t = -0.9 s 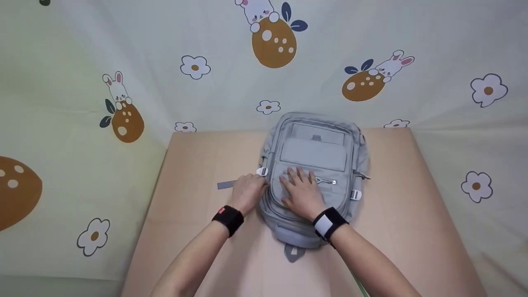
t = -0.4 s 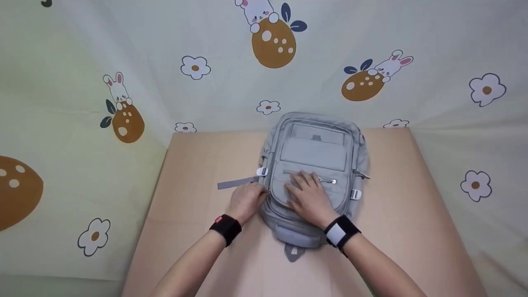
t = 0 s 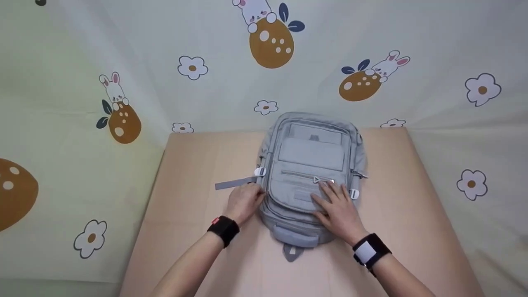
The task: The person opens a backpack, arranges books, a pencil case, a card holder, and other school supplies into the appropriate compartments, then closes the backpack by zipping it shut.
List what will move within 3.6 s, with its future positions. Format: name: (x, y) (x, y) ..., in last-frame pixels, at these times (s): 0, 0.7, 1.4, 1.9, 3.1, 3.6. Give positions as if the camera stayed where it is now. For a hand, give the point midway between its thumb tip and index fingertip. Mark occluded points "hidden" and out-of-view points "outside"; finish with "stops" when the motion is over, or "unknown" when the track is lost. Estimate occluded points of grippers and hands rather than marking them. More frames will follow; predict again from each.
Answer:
left hand: (261, 196) (276, 215) (296, 220) (293, 210) (326, 209) (325, 210)
right hand: (309, 206) (309, 207) (298, 216) (304, 215) (340, 214) (347, 204)

